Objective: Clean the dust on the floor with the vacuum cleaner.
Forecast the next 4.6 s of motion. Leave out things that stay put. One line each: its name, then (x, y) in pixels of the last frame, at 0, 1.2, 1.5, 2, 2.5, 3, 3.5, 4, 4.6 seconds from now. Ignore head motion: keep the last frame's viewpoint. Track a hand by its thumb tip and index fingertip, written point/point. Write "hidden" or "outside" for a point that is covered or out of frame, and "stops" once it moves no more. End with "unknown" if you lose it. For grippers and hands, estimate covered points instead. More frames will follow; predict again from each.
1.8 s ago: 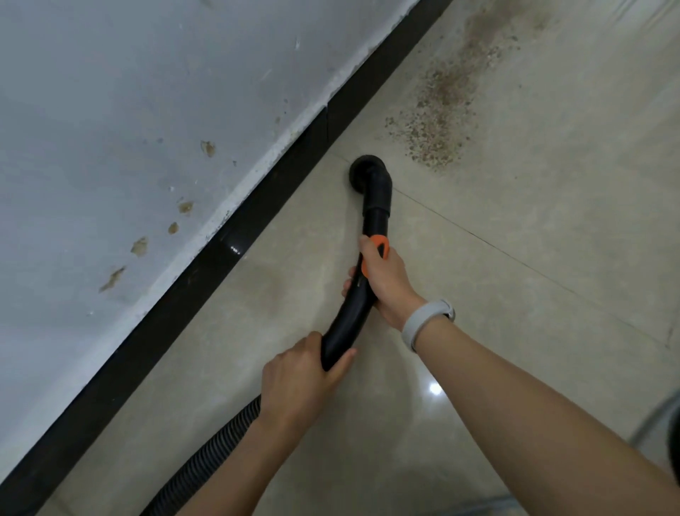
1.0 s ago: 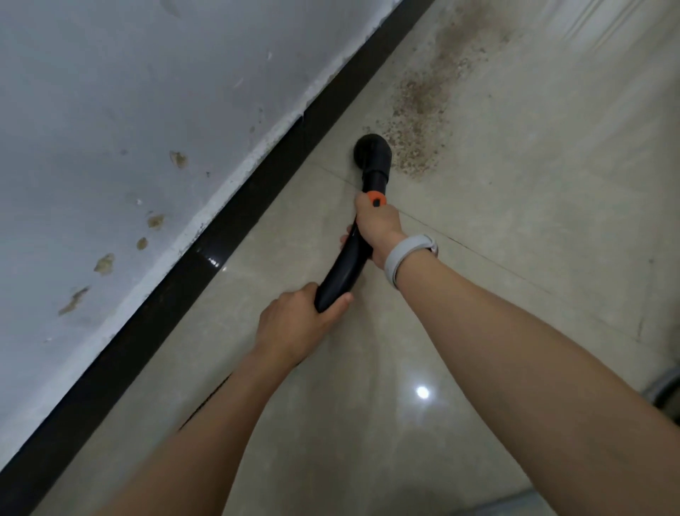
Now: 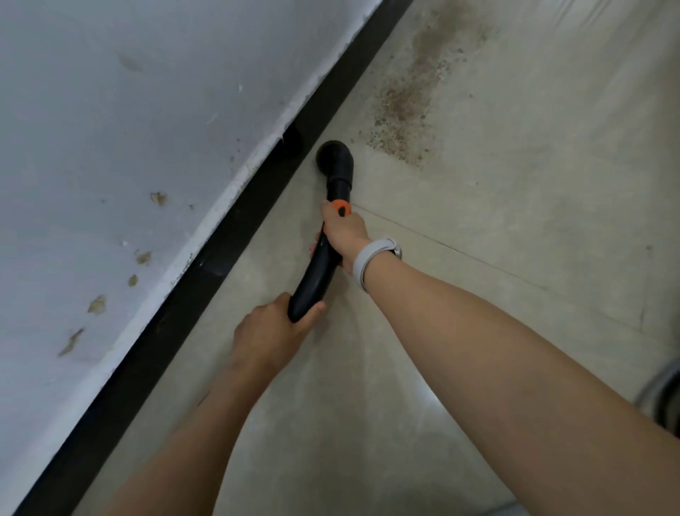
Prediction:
black vacuum hose wand with orange collar and round brush nozzle: (324, 255) hidden hidden hidden hidden outside (675, 176) (607, 173) (492, 181)

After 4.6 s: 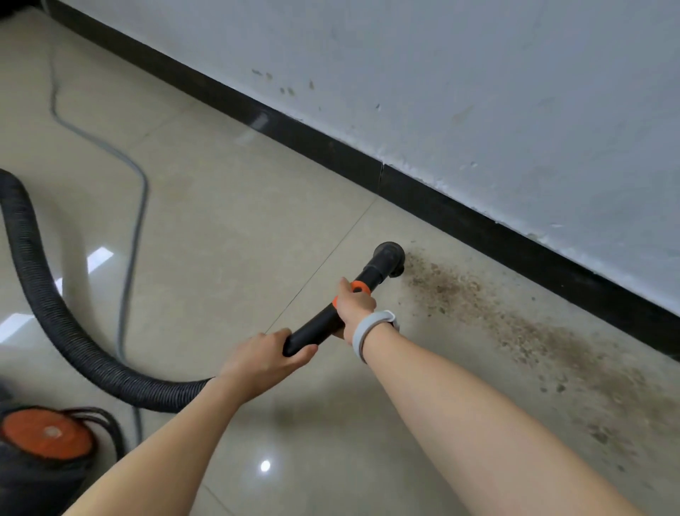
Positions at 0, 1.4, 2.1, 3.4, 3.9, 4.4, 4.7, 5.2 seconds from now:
black vacuum hose wand with orange collar and round brush nozzle: (327, 319) (447, 319) (509, 347) (382, 304) (418, 323) (490, 351) (525, 365) (386, 316)
left hand: (312, 342)/(290, 352) (436, 334)/(402, 332) (494, 371)/(456, 359) (373, 317)/(352, 362) (410, 335)/(383, 375) (481, 365)/(447, 390) (519, 380)/(481, 398) (370, 336)/(343, 351)
right hand: (339, 280)/(340, 302) (470, 290)/(470, 302) (524, 314)/(515, 326) (393, 269)/(383, 288) (434, 289)/(424, 305) (508, 320)/(493, 332) (540, 332)/(525, 343) (397, 281)/(388, 297)

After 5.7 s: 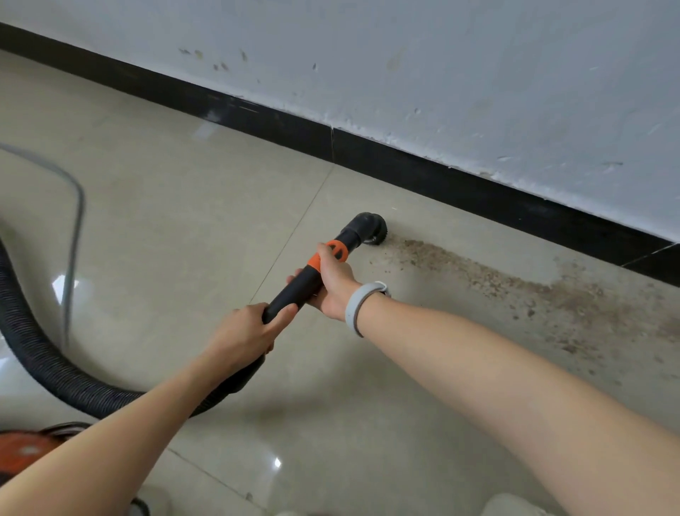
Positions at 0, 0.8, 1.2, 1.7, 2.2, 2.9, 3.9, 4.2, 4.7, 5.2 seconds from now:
black vacuum hose wand with orange collar and round brush nozzle: (307, 281) (438, 309) (478, 313) (322, 296) (297, 315) (295, 330) (343, 368) (383, 388) (431, 420) (376, 419)
left hand: (291, 302)/(273, 332) (422, 323)/(394, 342) (461, 327)/(427, 341) (302, 315)/(279, 337) (281, 334)/(257, 352) (282, 350)/(256, 368) (332, 384)/(298, 398) (369, 402)/(339, 407) (426, 439)/(389, 425) (387, 443)/(348, 443)
right hand: (314, 249)/(309, 266) (454, 277)/(446, 293) (495, 277)/(479, 297) (337, 254)/(333, 271) (311, 273)/(309, 289) (309, 289)/(304, 303) (366, 329)/(360, 339) (411, 353)/(406, 365) (492, 376)/(475, 388) (448, 383)/(425, 392)

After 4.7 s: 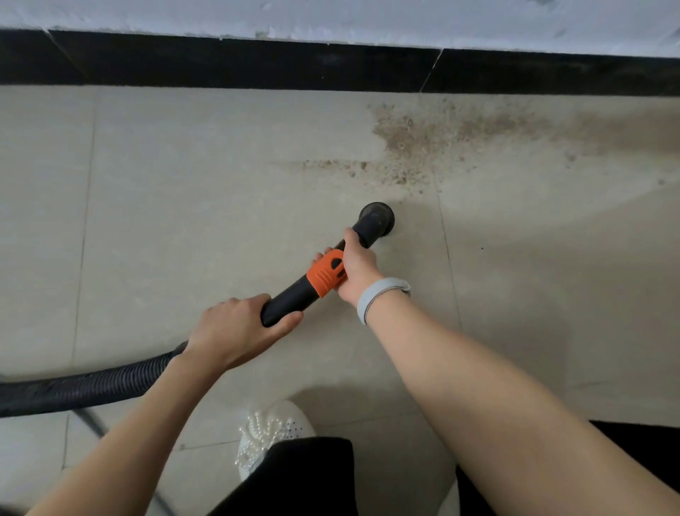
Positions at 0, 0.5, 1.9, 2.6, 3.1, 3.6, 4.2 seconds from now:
black vacuum hose wand with orange collar and round brush nozzle: (302, 293) (252, 319) (263, 297) (327, 256) (356, 252) (326, 235) (395, 232)
left hand: (297, 309)/(267, 317) (263, 331)/(230, 351) (266, 307)/(246, 335) (331, 264)/(310, 291) (362, 260)/(335, 286) (332, 242)/(314, 270) (398, 241)/(369, 258)
right hand: (338, 232)/(330, 248) (304, 256)/(297, 275) (272, 222)/(274, 241) (340, 209)/(337, 225) (370, 206)/(367, 222) (333, 187)/(332, 204) (408, 188)/(403, 203)

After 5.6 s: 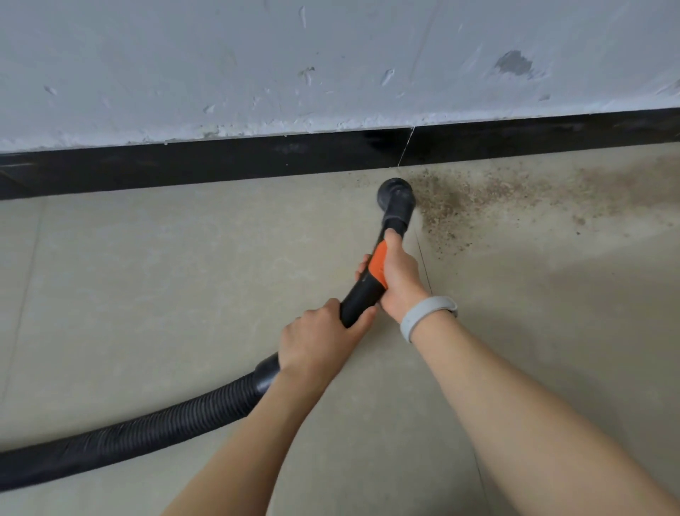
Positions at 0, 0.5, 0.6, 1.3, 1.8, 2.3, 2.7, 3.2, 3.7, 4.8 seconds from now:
black vacuum hose wand with orange collar and round brush nozzle: (368, 289) (319, 272) (293, 278) (226, 284) (418, 248) (479, 243) (531, 223) (590, 206) (516, 222) (418, 302)
left hand: (370, 306)/(337, 323) (322, 286)/(290, 304) (295, 292)/(266, 313) (224, 298)/(202, 326) (429, 260)/(405, 288) (502, 251)/(486, 272) (554, 232)/(535, 248) (616, 213)/(574, 228) (540, 231)/(509, 251) (423, 313)/(416, 346)
right hand: (378, 234)/(369, 253) (332, 217)/(323, 238) (304, 223)/(298, 243) (235, 227)/(229, 248) (420, 198)/(418, 217) (485, 190)/(464, 214) (543, 178)/(516, 199) (609, 161)/(578, 189) (519, 175)/(506, 196) (413, 248)/(414, 267)

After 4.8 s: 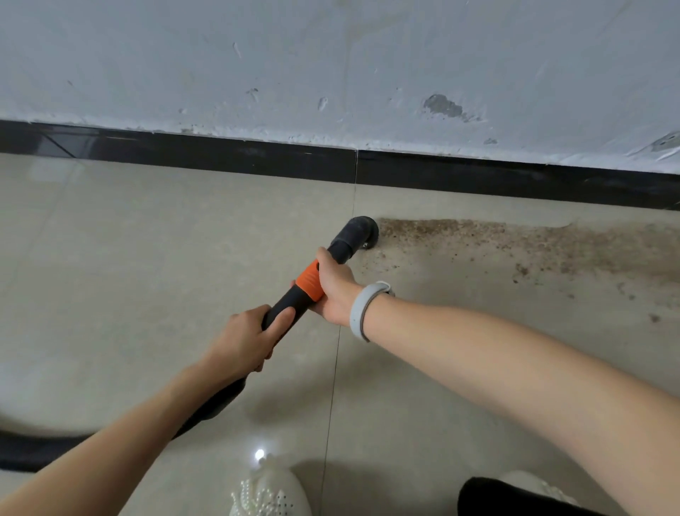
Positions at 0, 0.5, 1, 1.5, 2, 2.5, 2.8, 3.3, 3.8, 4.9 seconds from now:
black vacuum hose wand with orange collar and round brush nozzle: (295, 300) (287, 372) (306, 366) (264, 401) (282, 339) (257, 390) (249, 410) (342, 350) (308, 326) (476, 315)
left hand: (289, 308)/(273, 334) (282, 383)/(258, 403) (303, 376)/(279, 393) (265, 414)/(233, 433) (277, 348)/(252, 367) (266, 397)/(238, 415) (258, 423)/(226, 436) (336, 363)/(304, 364) (308, 335)/(279, 353) (473, 327)/(442, 317)
right hand: (314, 254)/(309, 271) (311, 321)/(310, 331) (329, 316)/(325, 327) (294, 346)/(293, 358) (313, 292)/(308, 308) (289, 339)/(286, 354) (308, 347)/(302, 369) (393, 305)/(385, 320) (352, 269)/(342, 289) (524, 273)/(508, 290)

